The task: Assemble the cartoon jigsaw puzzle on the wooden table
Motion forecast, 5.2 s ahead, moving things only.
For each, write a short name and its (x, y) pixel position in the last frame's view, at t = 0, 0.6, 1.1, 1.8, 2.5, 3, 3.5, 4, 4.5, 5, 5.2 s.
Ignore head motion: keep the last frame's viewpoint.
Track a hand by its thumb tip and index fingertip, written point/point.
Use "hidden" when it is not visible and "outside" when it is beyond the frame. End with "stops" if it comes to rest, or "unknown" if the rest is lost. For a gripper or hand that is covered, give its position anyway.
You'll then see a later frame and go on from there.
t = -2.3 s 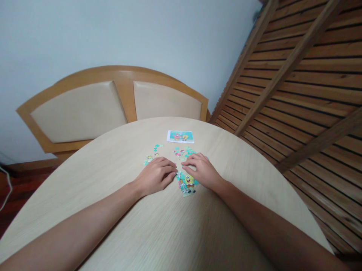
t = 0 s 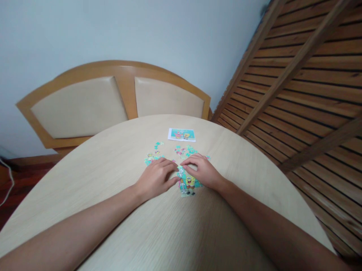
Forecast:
left hand: (180, 178)/(180, 173) (180, 178)/(179, 172) (180, 179)/(179, 172) (180, 179)/(180, 174) (180, 178)/(183, 173) (182, 184)/(184, 171) (178, 178)/(182, 170) (165, 164)/(168, 160) (169, 165)/(171, 164) (151, 149)/(154, 147) (151, 150)/(153, 148)
right hand: (183, 167)/(180, 167) (183, 167)/(181, 167) (184, 164)/(181, 165) (184, 166)/(181, 167) (183, 169)/(181, 169) (184, 170)/(181, 169) (200, 157)/(193, 153) (213, 153)/(208, 145) (197, 156)/(195, 153) (194, 158)/(190, 149) (196, 156)/(194, 150)

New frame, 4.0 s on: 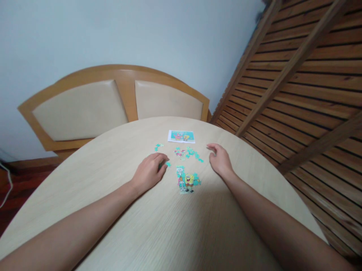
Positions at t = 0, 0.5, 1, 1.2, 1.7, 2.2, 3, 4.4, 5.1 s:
left hand: (165, 165)/(168, 161) (169, 166)/(171, 165) (151, 151)/(154, 148) (151, 152)/(153, 150) (154, 155)/(155, 153) (149, 154)/(150, 152) (148, 155)/(147, 156) (160, 156)/(157, 156) (164, 164)/(159, 155)
right hand: (212, 154)/(207, 146) (196, 157)/(194, 154) (194, 159)/(190, 151) (196, 157)/(194, 151) (196, 157)/(195, 151) (195, 158)/(194, 150) (196, 157)/(197, 150) (199, 160)/(198, 152) (208, 155)/(204, 155)

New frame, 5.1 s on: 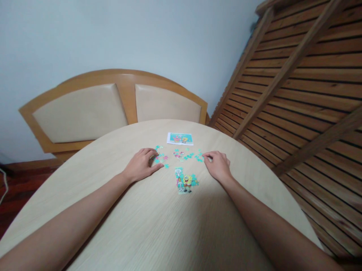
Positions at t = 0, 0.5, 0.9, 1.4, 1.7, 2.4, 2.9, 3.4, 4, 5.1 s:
assembled cartoon puzzle section: (186, 182) (186, 182) (186, 182) (186, 182) (186, 182) (192, 188) stops
pink patterned puzzle piece: (176, 156) (176, 156) (178, 158) (176, 165) (172, 164) stops
pink and teal puzzle piece: (181, 154) hidden hidden hidden hidden (181, 154) (177, 165) (177, 178) (177, 181) (177, 181)
left hand: (163, 165)/(159, 157) (166, 166)/(167, 159) (174, 190)/(182, 180) (172, 176)/(177, 167) (172, 176)/(176, 169) (178, 196)/(188, 186) (170, 177)/(181, 168) (176, 182)/(176, 182) (174, 178)/(178, 180) (178, 184)/(178, 180)
right hand: (206, 157)/(202, 157) (179, 171)/(176, 158) (178, 171)/(177, 160) (179, 175)/(174, 167) (181, 169)/(179, 160) (181, 167)/(179, 155) (182, 177)/(174, 162) (182, 179)/(180, 174) stops

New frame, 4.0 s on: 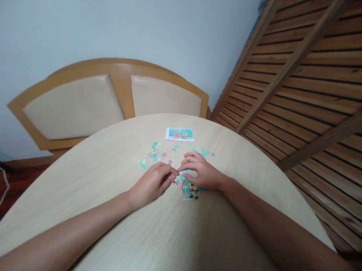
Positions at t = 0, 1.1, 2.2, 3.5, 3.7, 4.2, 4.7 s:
assembled cartoon puzzle section: (191, 189) (191, 189) (190, 188) (189, 181) stops
pink patterned puzzle piece: (170, 162) (170, 162) (169, 163) (177, 178) (176, 179) (175, 179) (175, 181)
left hand: (174, 177)/(178, 179) (178, 183)/(178, 179) (170, 169)/(173, 163) (176, 177)/(177, 181) (177, 179)/(179, 181) (174, 179)/(178, 177) (173, 185)/(179, 176)
right hand: (184, 175)/(179, 173) (183, 175)/(178, 173) (182, 174)/(178, 171) (182, 168)/(182, 167) stops

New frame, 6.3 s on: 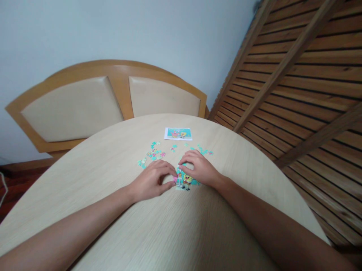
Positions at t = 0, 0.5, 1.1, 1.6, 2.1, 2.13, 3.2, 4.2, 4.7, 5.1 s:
bright pink puzzle piece: (163, 154) (163, 154) (163, 154) (164, 161) (165, 167) (166, 167) (172, 179) (173, 176) stops
left hand: (176, 184)/(178, 178) (177, 185)/(177, 181) (170, 169)/(173, 167) (166, 169)/(173, 164) (169, 171)/(170, 167) (168, 172)/(170, 167) (171, 178)/(173, 176) (172, 178)/(174, 175) (173, 181)/(175, 181) (169, 170)/(172, 165)
right hand: (180, 167)/(179, 166) (180, 167)/(179, 166) (182, 163)/(180, 163) (180, 166)/(177, 160) (179, 172)/(176, 165) (179, 172)/(176, 165) (181, 166)/(181, 163) (178, 171)/(178, 167) (178, 172)/(179, 167) (178, 171)/(175, 160)

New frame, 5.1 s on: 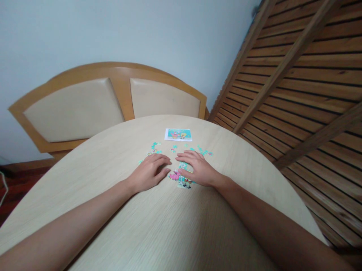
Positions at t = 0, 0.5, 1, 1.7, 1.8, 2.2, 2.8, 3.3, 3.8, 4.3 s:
assembled cartoon puzzle section: (186, 178) (186, 178) (186, 178) (184, 177) (184, 177) (184, 177) (184, 178) (181, 182) stops
teal, white and pink puzzle piece: (173, 151) (173, 151) (172, 164) (169, 168) (169, 168) (170, 168) (168, 167) (169, 170) (171, 174) (171, 175)
left hand: (169, 170)/(172, 165) (169, 169)/(173, 163) (166, 168)/(172, 165) (168, 168)/(171, 166) (168, 168)/(172, 166) (169, 168)/(170, 169) (167, 164)/(170, 165) (169, 168)/(170, 168) (171, 173)/(172, 171) (172, 174)/(174, 173)
right hand: (178, 171)/(175, 160) (174, 172)/(171, 156) (177, 175)/(174, 165) (177, 177)/(175, 167) (176, 178)/(174, 168) (176, 178)/(175, 170) (175, 180)/(174, 173) (172, 185)/(174, 173) (171, 188)/(174, 175) (171, 189)/(174, 176)

